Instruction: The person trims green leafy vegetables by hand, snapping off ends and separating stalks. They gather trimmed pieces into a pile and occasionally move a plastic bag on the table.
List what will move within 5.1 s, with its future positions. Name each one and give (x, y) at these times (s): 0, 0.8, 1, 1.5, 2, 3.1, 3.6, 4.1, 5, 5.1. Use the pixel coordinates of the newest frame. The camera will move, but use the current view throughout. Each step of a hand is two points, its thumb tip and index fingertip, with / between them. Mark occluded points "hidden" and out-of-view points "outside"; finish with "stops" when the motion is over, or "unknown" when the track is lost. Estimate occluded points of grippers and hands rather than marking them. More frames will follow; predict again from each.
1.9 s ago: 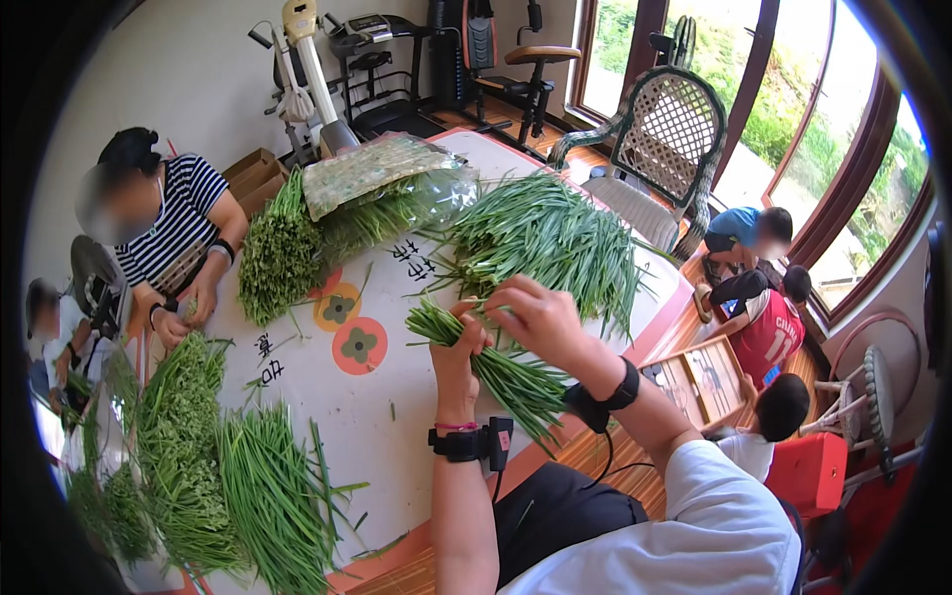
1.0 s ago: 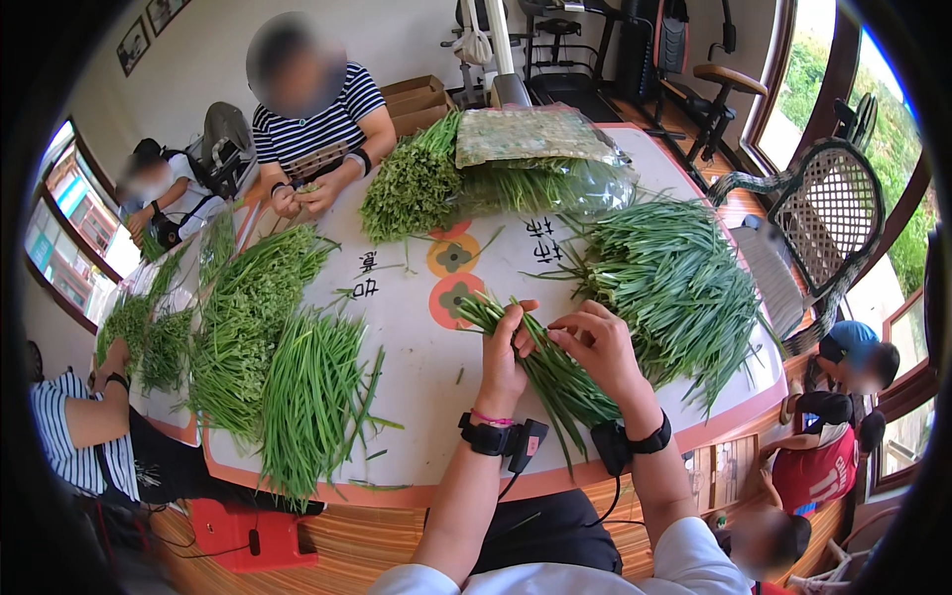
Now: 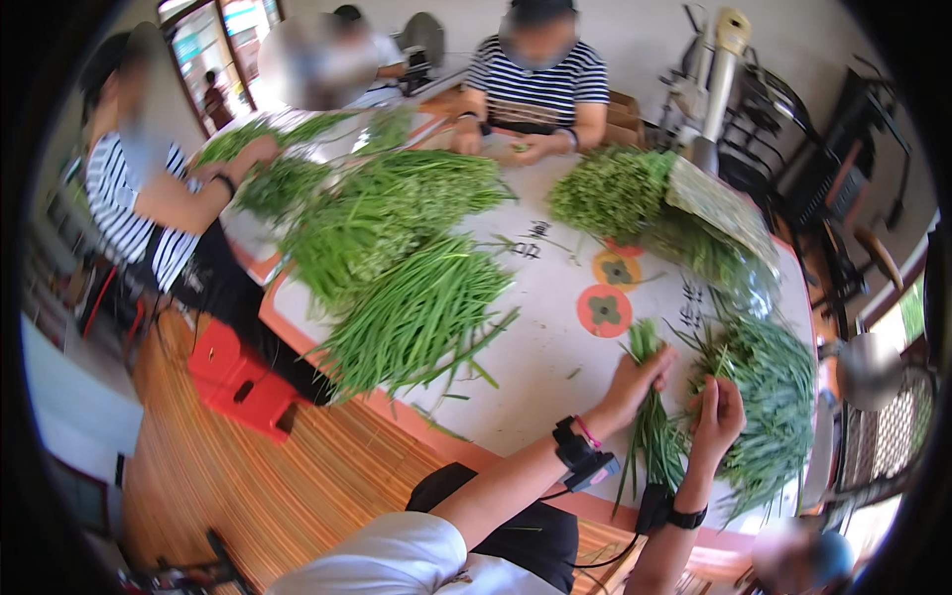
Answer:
bunch of green chive stalks: (650, 402) (568, 419) (538, 403) hidden hidden hidden hidden hidden hidden hidden
bunch of green chive stalks: hidden hidden hidden hidden hidden hidden hidden (690, 416) (639, 433) (638, 430)
left hand: (668, 352)/(673, 360) (618, 374)/(614, 394) (570, 344)/(568, 362) (400, 228)/(389, 212) (449, 259)/(422, 213) (658, 358)/(675, 359) (678, 404)/(691, 379) (676, 386)/(683, 386) (660, 359)/(667, 377) (662, 358)/(669, 376)
right hand: (710, 382)/(708, 381) (680, 403)/(679, 387) (688, 400)/(686, 389) (658, 391)/(650, 385) (645, 406)/(640, 399) (776, 417)/(773, 409) (693, 404)/(700, 391) (777, 435)/(780, 430) (737, 431)/(744, 421) (736, 430)/(742, 424)

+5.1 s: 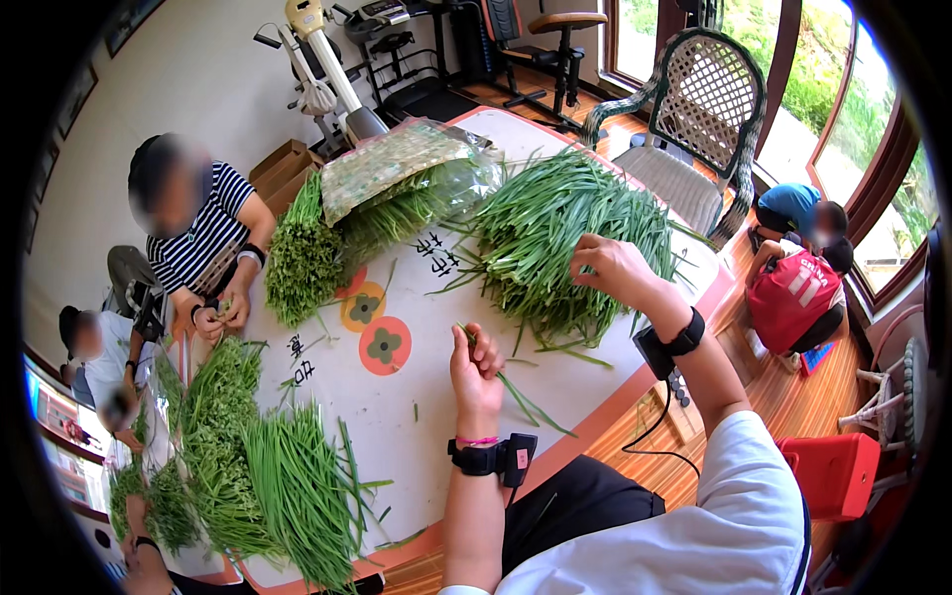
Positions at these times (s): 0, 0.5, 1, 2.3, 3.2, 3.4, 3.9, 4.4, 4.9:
bunch of green chive stalks: (506, 384) (510, 381) (510, 376) (508, 375) (499, 376) (495, 371) (510, 343) (520, 344) (477, 360)
left hand: (454, 325)/(475, 327) (468, 320)/(487, 314) (467, 319)/(490, 308) (467, 317)/(486, 304) (453, 321)/(474, 310) (438, 321)/(462, 302) (476, 307)/(498, 285) (490, 301)/(505, 282) (435, 327)/(456, 314)
right hand: (579, 281)/(576, 273) (561, 271)/(561, 267) (575, 274)/(572, 276) (604, 298)/(596, 291) (562, 271)/(560, 266) (569, 279)/(565, 276) (556, 282)/(554, 279) (501, 307)/(496, 301) (469, 283)/(464, 273)

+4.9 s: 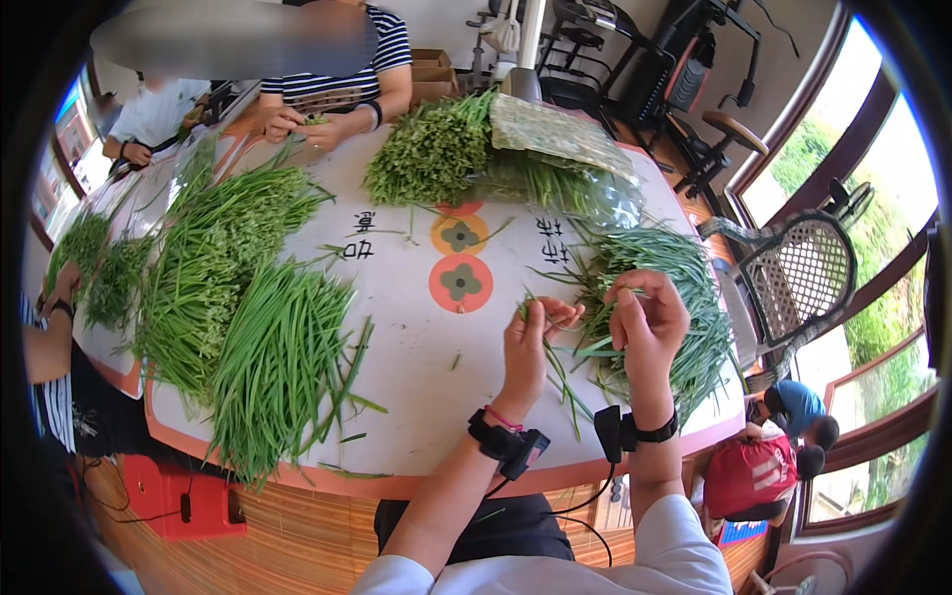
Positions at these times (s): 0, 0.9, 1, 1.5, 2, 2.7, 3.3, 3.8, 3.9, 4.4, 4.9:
bunch of green chive stalks: (550, 354) (544, 372) (546, 373) (551, 372) (556, 375) (567, 375) (550, 380) (567, 376) (565, 376) (550, 382) (562, 378)
left hand: (537, 301)/(559, 304) (539, 307)/(557, 310) (540, 308)/(557, 312) (549, 312)/(566, 311) (567, 323)/(574, 320) (576, 323)/(585, 311) (552, 313)/(565, 317) (567, 324)/(579, 307) (565, 324)/(581, 316) (553, 316)/(559, 316) (556, 320)/(569, 326)
right hand: (618, 292)/(620, 282) (642, 324)/(641, 317) (641, 318)/(642, 312) (633, 301)/(632, 297) (623, 310)/(628, 300) (578, 334)/(580, 324) (626, 314)/(625, 309) (575, 336)/(578, 325) (581, 329)/(583, 322) (617, 313)/(623, 310) (578, 333)/(584, 326)

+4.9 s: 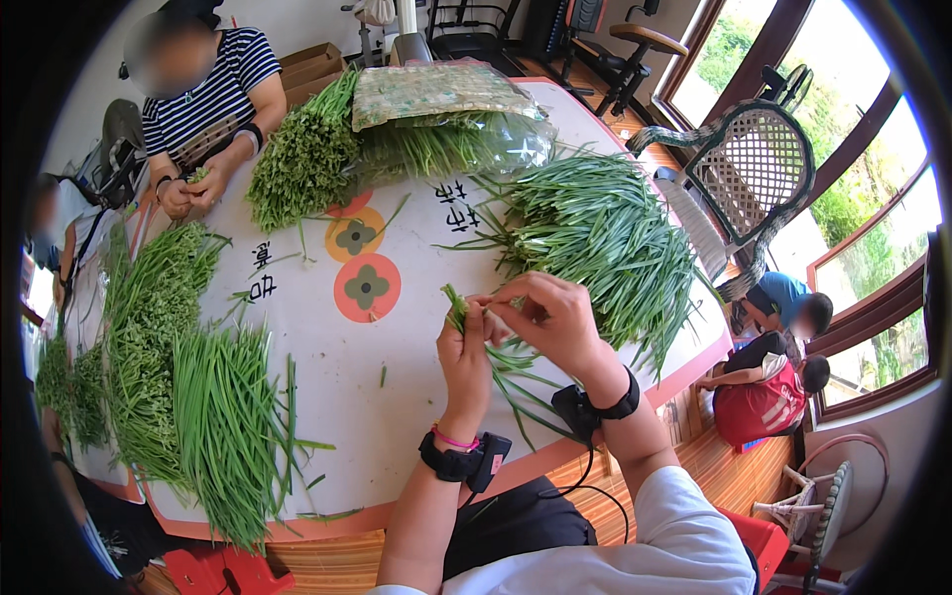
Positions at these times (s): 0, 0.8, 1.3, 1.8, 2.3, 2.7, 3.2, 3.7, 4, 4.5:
bunch of green chive stalks: (497, 363) (492, 363) (494, 370) (493, 366) (498, 370) (495, 371) (495, 367) (509, 359) (484, 360) (255, 410)
left hand: (469, 302)/(490, 301) (462, 299)/(482, 284) (481, 300)/(497, 306) (466, 297)/(485, 283) (479, 304)/(498, 310) (496, 304)/(496, 299) (479, 296)/(499, 293) (498, 302)/(510, 294) (476, 285)/(479, 286) (288, 346)/(302, 368)
right hand: (498, 310)/(502, 300) (541, 265)/(540, 258) (555, 257)/(553, 248) (522, 280)/(520, 273) (540, 258)/(537, 238) (543, 260)/(545, 255) (546, 254)/(550, 250) (510, 293)/(511, 282) (530, 261)/(525, 250) (524, 253)/(514, 247)

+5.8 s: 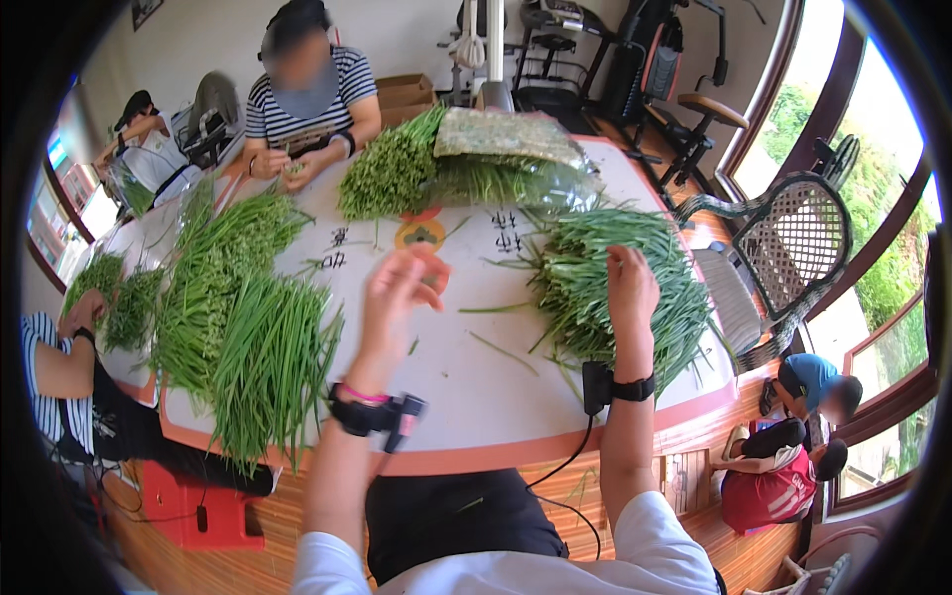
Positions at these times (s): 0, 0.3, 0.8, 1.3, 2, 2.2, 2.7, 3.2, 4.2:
bunch of green chive stalks: hidden hidden hidden (503, 296) (499, 307) (502, 305) (502, 295) (501, 326) (502, 325)
left hand: (419, 261)/(431, 250) (499, 295)/(496, 280) (493, 295)/(498, 285) (486, 289)/(506, 288) (490, 288)/(509, 290) (502, 295)/(512, 287) (446, 280)/(466, 285) (441, 282)/(461, 290) (442, 285)/(461, 291)
right hand: (613, 258)/(614, 250) (589, 273)/(578, 259) (591, 274)/(587, 267) (541, 292)/(543, 285) (581, 269)/(582, 264) (570, 268)/(570, 263) (569, 277)/(572, 268) (510, 326)/(507, 305) (537, 312)/(522, 296)

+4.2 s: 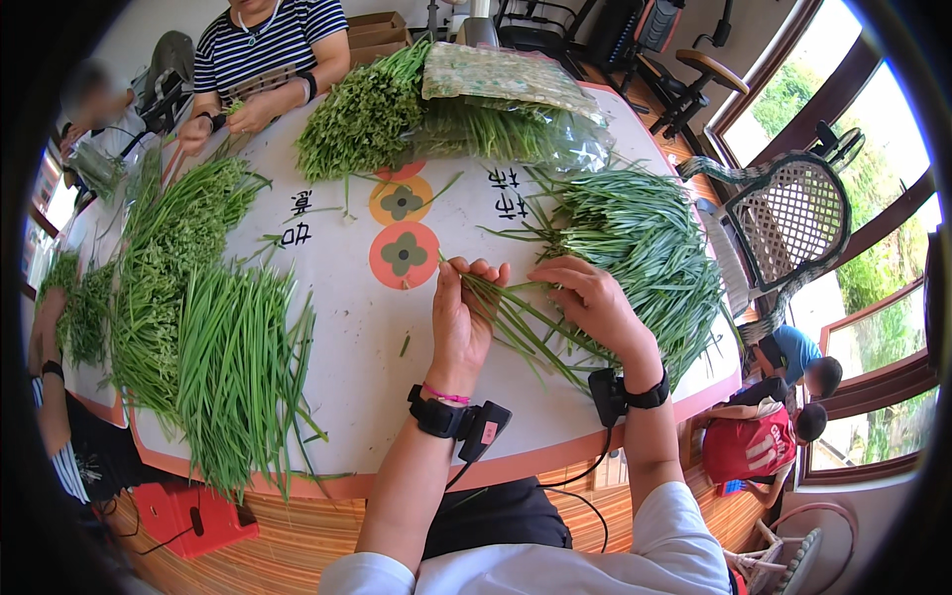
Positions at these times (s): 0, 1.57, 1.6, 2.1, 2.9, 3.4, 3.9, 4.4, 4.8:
bunch of green chive stalks: (513, 312) (518, 341) (520, 341) (515, 349) (519, 343) (518, 343) (517, 356) stops
left hand: (439, 264)/(462, 271) (510, 271)/(538, 272) (515, 271)/(543, 270) (518, 276)/(531, 291) (507, 272)/(535, 263) (511, 273)/(541, 262) (530, 284)/(540, 304) (513, 276)/(539, 292) (513, 273)/(537, 291)
right hand: (554, 296)/(538, 278) (555, 285)/(556, 276) (545, 294)/(545, 284) (584, 258)/(592, 250) (586, 256)/(589, 250) (579, 259)/(580, 254) (591, 255)/(588, 243) (593, 260)/(595, 252) (592, 255)/(596, 250)

